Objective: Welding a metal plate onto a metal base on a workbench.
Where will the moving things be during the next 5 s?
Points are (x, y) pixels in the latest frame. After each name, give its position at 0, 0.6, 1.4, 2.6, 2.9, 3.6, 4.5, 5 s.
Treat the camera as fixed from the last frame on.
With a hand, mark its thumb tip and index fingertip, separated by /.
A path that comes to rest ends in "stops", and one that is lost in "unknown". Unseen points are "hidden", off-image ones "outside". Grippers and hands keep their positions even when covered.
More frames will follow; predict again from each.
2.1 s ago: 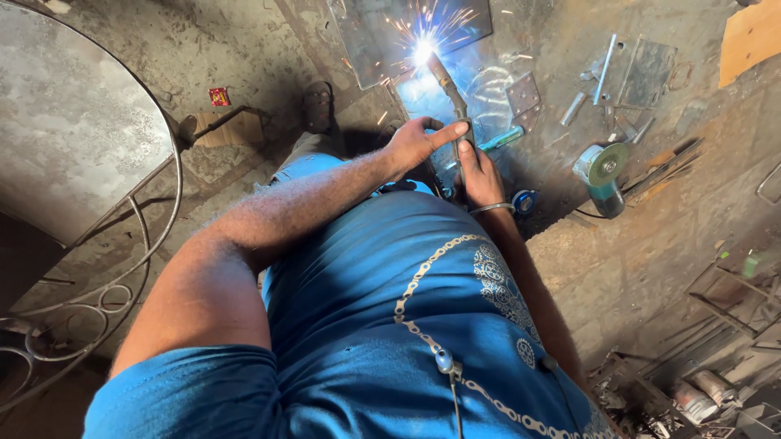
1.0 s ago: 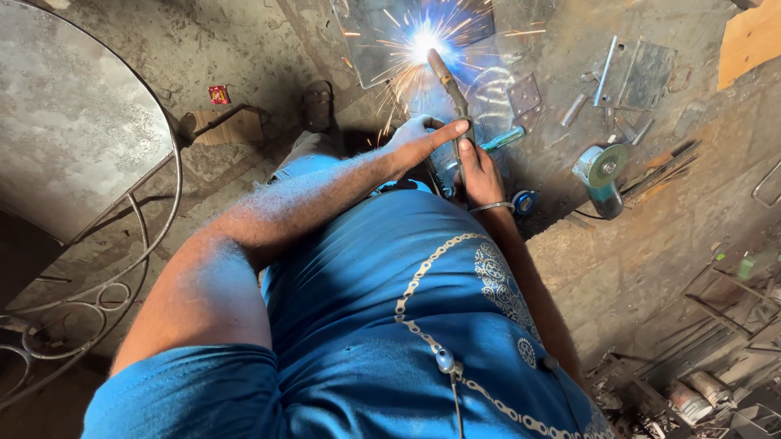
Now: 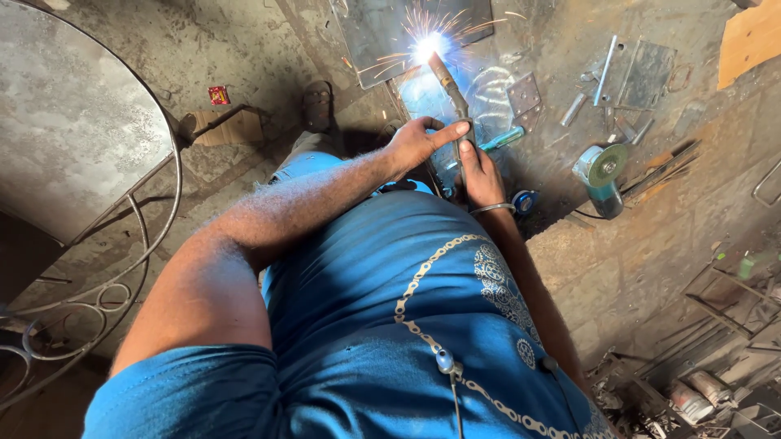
welding torch: (461, 105) (463, 101) (469, 104) (541, 83) (548, 80) (540, 83) (481, 75) (474, 85)
dark square metal plate: (408, 28) (408, 28) (408, 28) (388, 24) (384, 2) (369, 22) (408, 9) (408, 9)
left hand: (462, 130)/(443, 135) (464, 126)/(447, 136) (464, 127)/(445, 134) (355, 77)/(362, 46) (370, 40)/(364, 33) (318, 52)/(328, 70) (480, 90)/(470, 101) (474, 99)/(464, 112)
right hand: (467, 143)/(456, 159) (468, 139)/(456, 153) (471, 142)/(461, 154) (546, 120)/(537, 136) (549, 117)/(543, 126) (540, 125)/(528, 130) (487, 111)/(478, 130) (483, 120)/(472, 136)

